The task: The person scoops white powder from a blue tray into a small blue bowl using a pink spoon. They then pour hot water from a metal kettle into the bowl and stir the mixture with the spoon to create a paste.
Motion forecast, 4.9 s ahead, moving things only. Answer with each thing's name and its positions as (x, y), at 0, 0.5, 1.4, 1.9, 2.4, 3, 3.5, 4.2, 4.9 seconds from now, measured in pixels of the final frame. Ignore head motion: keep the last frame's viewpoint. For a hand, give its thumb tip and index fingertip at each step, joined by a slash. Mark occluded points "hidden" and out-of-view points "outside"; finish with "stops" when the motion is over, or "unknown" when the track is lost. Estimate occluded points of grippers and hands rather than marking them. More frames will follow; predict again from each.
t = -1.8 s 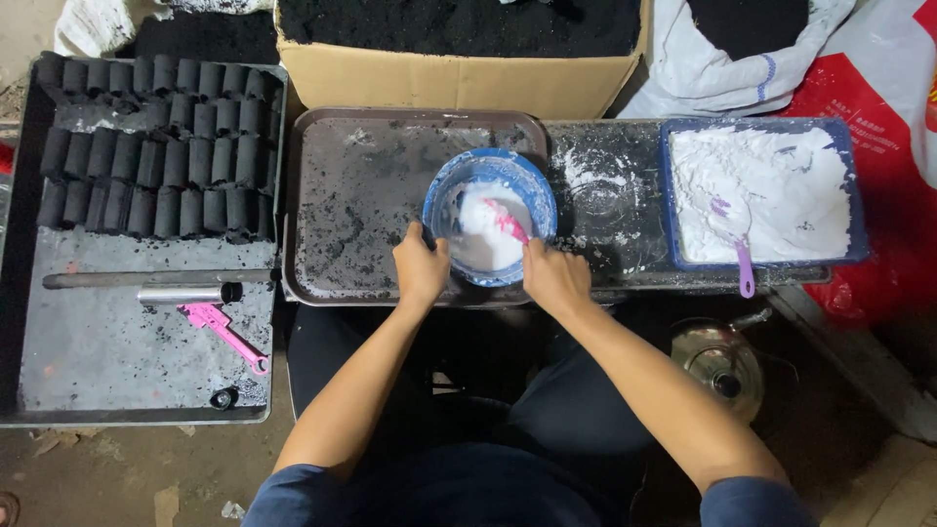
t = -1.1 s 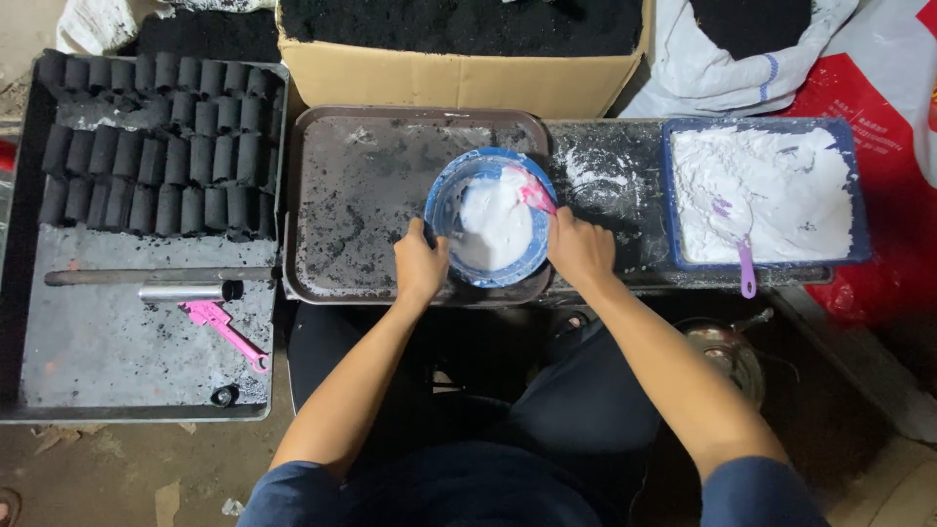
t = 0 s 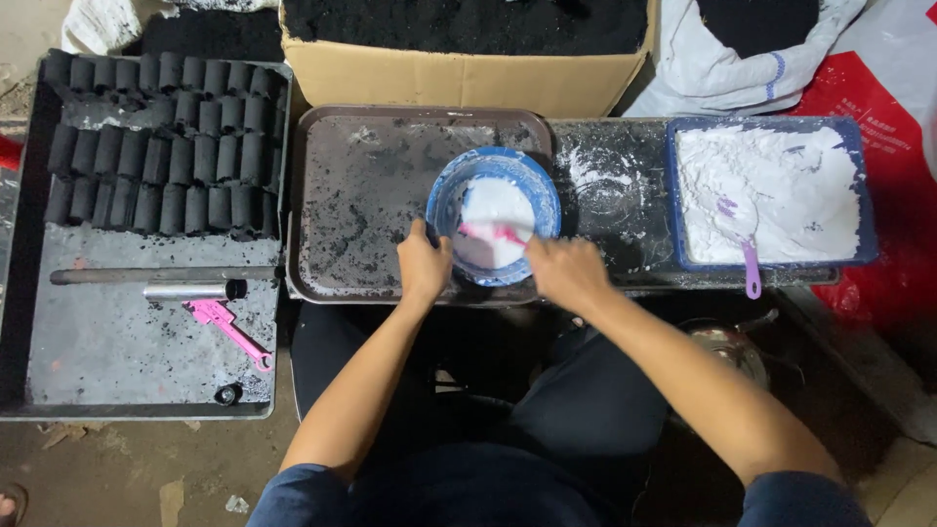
pink plastic spoon: (502, 233) (481, 216) (487, 205) (520, 206) (529, 235) (524, 263) (516, 254) (509, 206) (534, 218)
right hand: (530, 253)/(534, 257) (505, 250)/(500, 231) (523, 214)/(511, 201) (548, 244)/(544, 218) (545, 284)/(551, 255) (531, 288)/(548, 295) (542, 255)/(557, 275) (524, 224)/(523, 242) (553, 227)/(556, 244)

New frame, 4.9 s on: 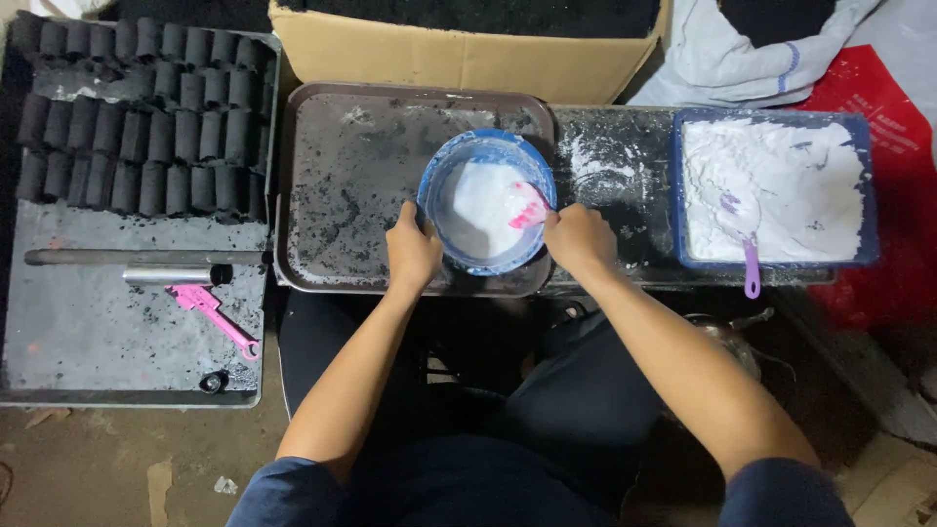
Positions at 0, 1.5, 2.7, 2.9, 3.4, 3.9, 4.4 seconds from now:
pink plastic spoon: (533, 211) (502, 215) (472, 188) (454, 202) (519, 223) (490, 185) (482, 243)
left hand: (425, 224)/(414, 211) (414, 223)/(400, 199) (411, 221)/(396, 194) (414, 219)/(397, 194) (415, 221)/(403, 203) stops
right hand: (552, 220)/(555, 238) (528, 233)/(529, 227) (499, 219)/(498, 199) (477, 235)/(479, 212) (551, 247)/(549, 234) (515, 218)/(513, 194) (514, 269)/(508, 249)

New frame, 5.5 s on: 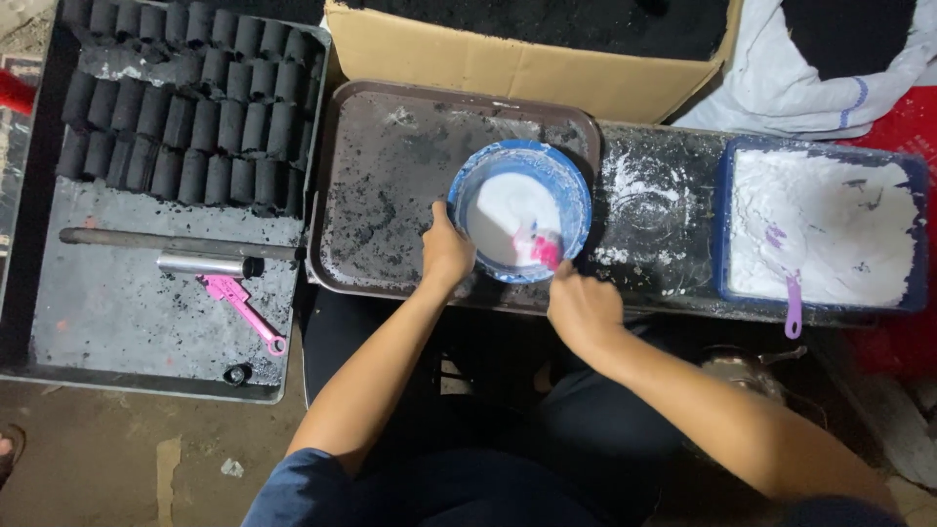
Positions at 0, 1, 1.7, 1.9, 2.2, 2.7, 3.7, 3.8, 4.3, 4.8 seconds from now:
pink plastic spoon: (545, 252) (518, 258) (491, 218) (509, 256) (553, 214) (535, 168) (485, 201) (487, 226) (526, 175) (523, 210)
small round blue bowl: (520, 209) (517, 206) (517, 208) (516, 207) (518, 210) (512, 202) stops
right hand: (563, 294)/(571, 270) (551, 294)/(548, 270) (512, 252)/(519, 251) (532, 280)/(538, 275) (576, 244)/(581, 237) (551, 211)/(558, 199) (518, 233)/(514, 225) (528, 248)/(511, 234) (556, 218)/(553, 206) (558, 241)/(551, 233)

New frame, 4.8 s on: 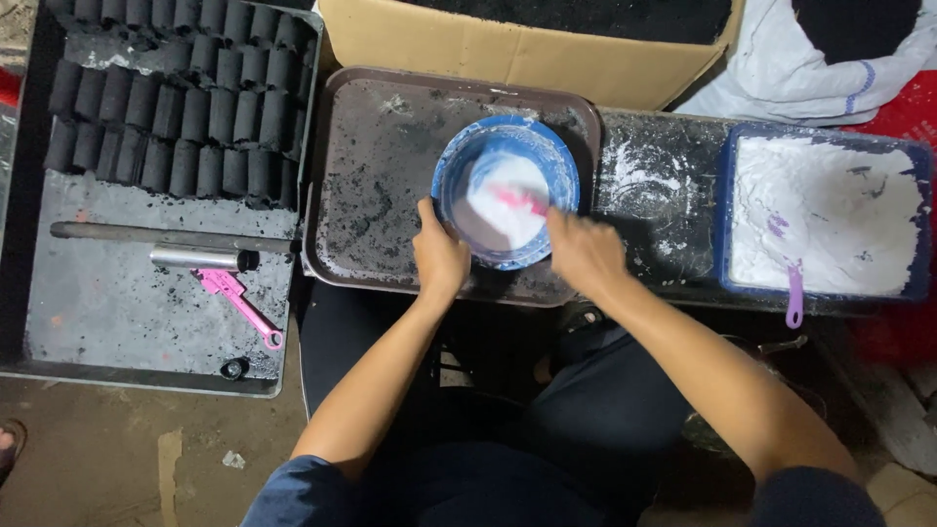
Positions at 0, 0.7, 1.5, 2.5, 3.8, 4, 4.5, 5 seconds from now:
pink plastic spoon: (523, 202) (519, 224) (524, 190) (511, 179) (533, 211) (519, 240) (508, 214) (512, 211)
right hand: (558, 234)/(552, 225) (550, 246)/(545, 243) (549, 222)/(549, 214) (544, 207)/(536, 186) (546, 252)/(557, 233) (539, 284)/(549, 257) (542, 227)/(538, 226) (539, 231)/(540, 225)

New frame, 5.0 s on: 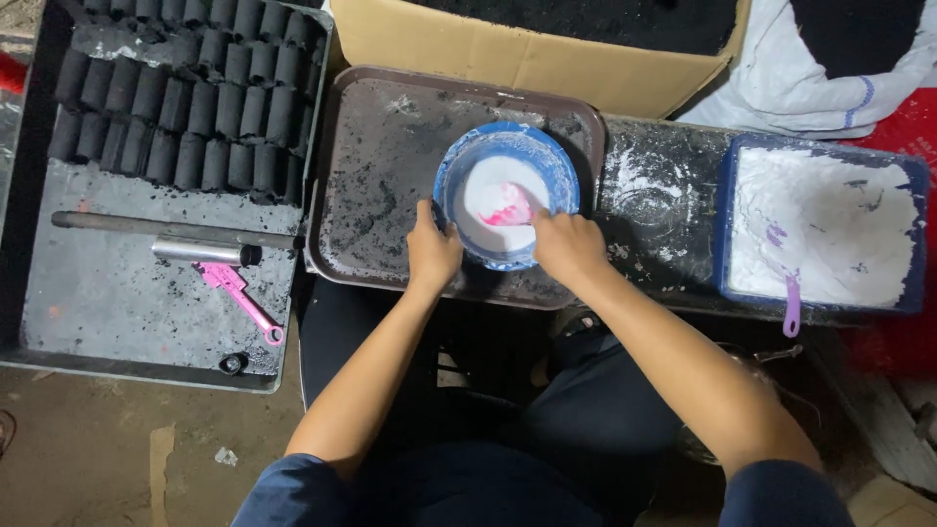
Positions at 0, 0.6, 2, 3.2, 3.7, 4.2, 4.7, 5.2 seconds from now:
pink plastic spoon: (517, 211) (510, 193) (514, 233) (501, 225) (518, 187) (529, 177) (524, 216) (476, 213)
right hand: (543, 231)/(544, 225) (528, 215)/(535, 225) (544, 248)/(544, 258) (530, 248)/(520, 247) (550, 204)/(547, 188) (551, 205)/(554, 194) (555, 233)/(555, 246) (500, 236)/(502, 235)

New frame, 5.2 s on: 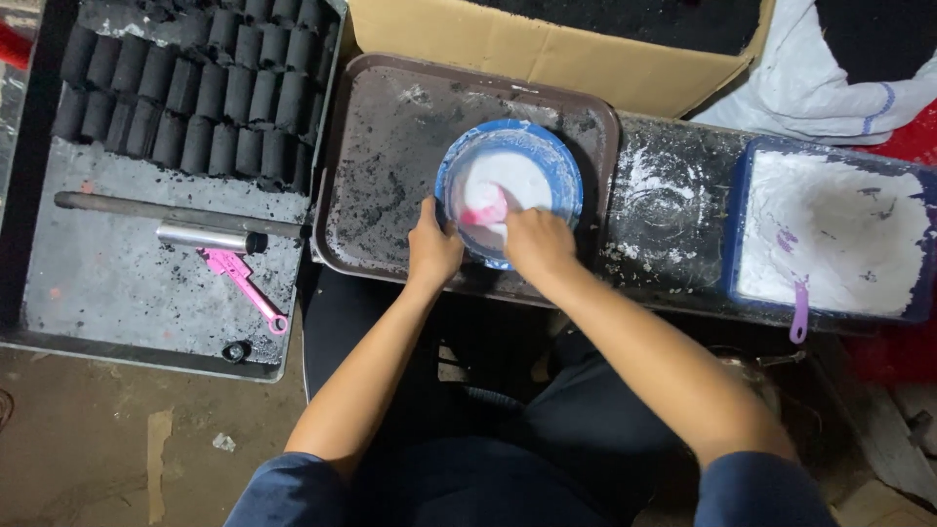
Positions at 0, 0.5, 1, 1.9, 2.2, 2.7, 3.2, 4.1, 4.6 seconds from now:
pink plastic spoon: (489, 209) (528, 187) (522, 232) (535, 213) (504, 192) (516, 231) (489, 195) (525, 176) (542, 224)
left hand: (453, 219)/(436, 198) (451, 222)/(432, 199) (452, 222)/(433, 199) (448, 224)/(431, 201) (448, 224)/(429, 203) (449, 225)/(432, 203) (449, 227)/(435, 205) (450, 238)/(438, 214) (457, 235)/(445, 212)
right hand: (513, 234)/(514, 232) (554, 208)/(554, 214) (552, 251)/(551, 253) (563, 233)/(563, 241) (530, 214)/(530, 218) (540, 244)/(542, 244) (517, 231)/(502, 208) (561, 201)/(548, 187) (556, 276)/(557, 237)

